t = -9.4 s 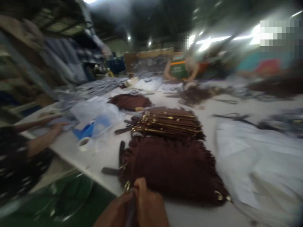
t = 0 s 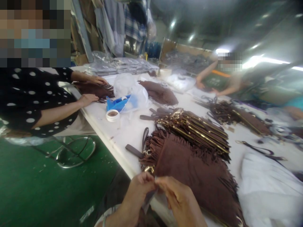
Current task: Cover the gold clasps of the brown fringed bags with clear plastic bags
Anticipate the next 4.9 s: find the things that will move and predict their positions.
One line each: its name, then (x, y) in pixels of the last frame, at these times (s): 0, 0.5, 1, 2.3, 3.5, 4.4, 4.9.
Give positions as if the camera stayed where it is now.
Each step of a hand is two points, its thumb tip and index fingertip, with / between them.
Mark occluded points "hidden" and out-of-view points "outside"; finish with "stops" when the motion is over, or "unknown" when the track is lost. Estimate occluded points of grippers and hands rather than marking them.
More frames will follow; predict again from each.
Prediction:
left hand: (160, 183)/(155, 185) (157, 183)/(154, 187) (156, 186)/(154, 188) (156, 186)/(153, 190) (154, 183)/(154, 191) (156, 183)/(154, 190) (157, 184)/(152, 190)
right hand: (162, 187)/(155, 186) (169, 183)/(163, 181) (166, 189)/(158, 188) (160, 194)/(151, 195) (162, 187)/(157, 186) (164, 188)/(159, 190) (167, 192)/(163, 193)

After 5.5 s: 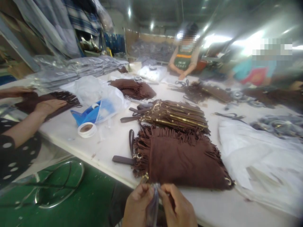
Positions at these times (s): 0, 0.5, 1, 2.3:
brown wrist strap with gold clasp: (153, 201) (156, 206) (159, 213) (162, 209)
small clear plastic bag: (153, 204) (156, 210) (161, 218) (162, 215)
left hand: (154, 188)/(152, 192) (156, 195)/(155, 198) (159, 199)/(161, 204) (161, 184)/(161, 189)
right hand: (162, 191)/(160, 195) (159, 201)/(155, 199) (165, 205)/(158, 201) (169, 197)/(163, 198)

